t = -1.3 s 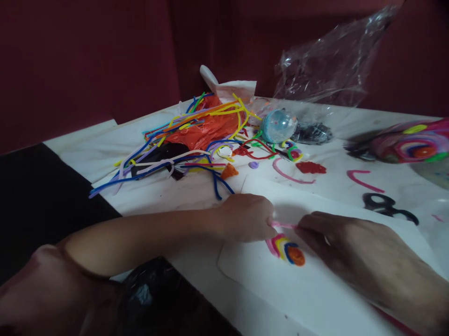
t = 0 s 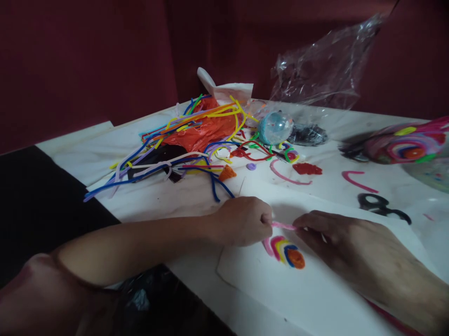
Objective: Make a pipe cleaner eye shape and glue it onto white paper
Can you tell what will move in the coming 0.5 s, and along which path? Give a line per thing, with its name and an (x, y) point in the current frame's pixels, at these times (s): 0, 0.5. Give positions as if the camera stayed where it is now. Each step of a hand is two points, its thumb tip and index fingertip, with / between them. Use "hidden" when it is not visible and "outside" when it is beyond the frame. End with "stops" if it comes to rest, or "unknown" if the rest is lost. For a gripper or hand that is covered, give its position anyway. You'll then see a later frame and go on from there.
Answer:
light pink pipe cleaner: (278, 225) (307, 214)
left hand: (264, 228)/(265, 235) (304, 220)/(296, 220)
right hand: (309, 229)/(297, 235) (350, 221)/(337, 244)

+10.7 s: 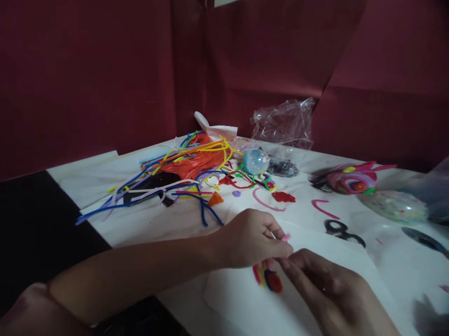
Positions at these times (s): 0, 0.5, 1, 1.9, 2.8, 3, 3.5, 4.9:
light pink pipe cleaner: (283, 241) (279, 258) (272, 281) (259, 274) (254, 250) (253, 255) (252, 262) (254, 263)
small orange, blue, yellow and pink pipe cleaner eye: (268, 277) (270, 285) (260, 271) (262, 286) (268, 278) stops
left hand: (291, 252)/(285, 249) (273, 270)/(272, 277) (260, 283)/(260, 283) (270, 281)/(255, 281) (245, 258)/(249, 257) (245, 262)/(252, 259) (256, 268)/(250, 263) (257, 275)/(252, 270)
right hand: (282, 260)/(278, 279) (288, 261)/(295, 272) unknown

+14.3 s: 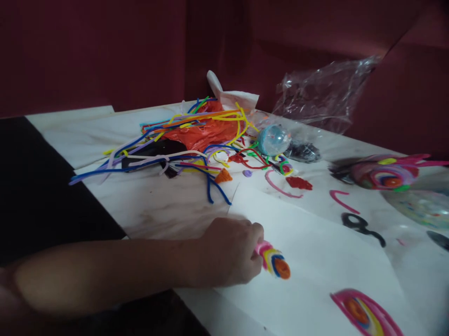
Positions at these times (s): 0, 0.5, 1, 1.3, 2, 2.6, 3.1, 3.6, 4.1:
light pink pipe cleaner: (260, 245) (261, 246) (262, 248) (260, 249) (261, 260) (263, 260) (264, 254) (265, 248) (261, 256)
left hand: (253, 254)/(253, 251) (258, 257)/(254, 247) (259, 257)/(258, 247) (257, 245)/(257, 248) (257, 250)/(255, 257) (261, 259)/(257, 264) (259, 275)/(251, 274) (267, 283)/(250, 282) (255, 254)/(255, 256)

